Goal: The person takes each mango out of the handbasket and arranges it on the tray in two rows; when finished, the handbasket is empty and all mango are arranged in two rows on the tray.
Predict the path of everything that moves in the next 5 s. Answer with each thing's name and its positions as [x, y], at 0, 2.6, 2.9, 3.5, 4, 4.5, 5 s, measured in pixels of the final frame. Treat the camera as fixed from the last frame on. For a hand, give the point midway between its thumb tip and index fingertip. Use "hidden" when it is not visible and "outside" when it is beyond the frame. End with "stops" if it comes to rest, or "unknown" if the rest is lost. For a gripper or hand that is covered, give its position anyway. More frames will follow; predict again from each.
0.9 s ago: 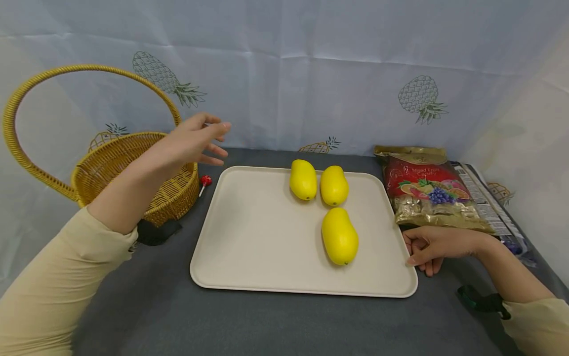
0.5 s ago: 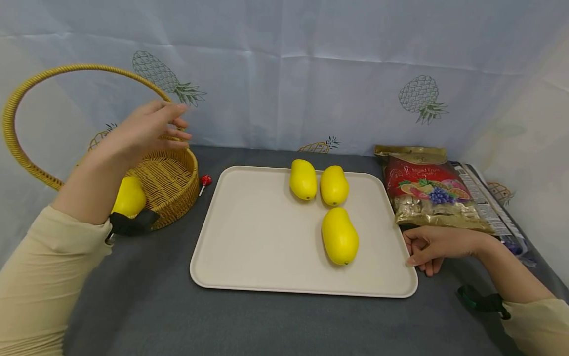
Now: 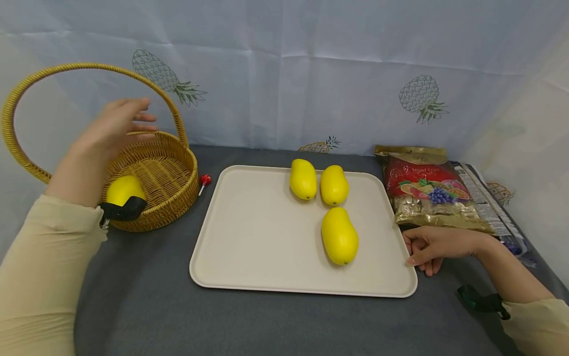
yellow mango: [126, 195] [134, 194] [134, 195] [139, 191] [151, 161] [181, 147] [216, 151]
left hand: [142, 96] [142, 184] [140, 178] [143, 182] [145, 142] [176, 128] [212, 130]

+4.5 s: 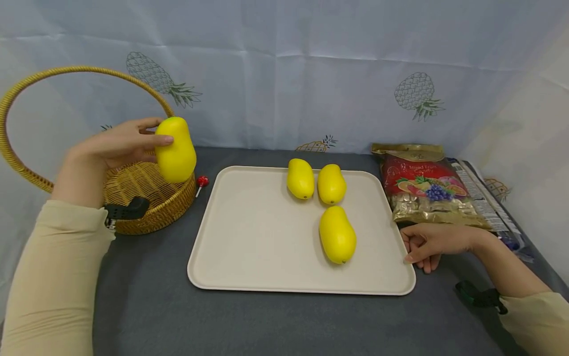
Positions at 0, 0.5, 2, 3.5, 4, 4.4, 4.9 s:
yellow mango: [175, 149] [210, 152] [282, 209] [300, 233] stops
left hand: [171, 130] [207, 131] [285, 191] [302, 220] [303, 219] [300, 217] [297, 217]

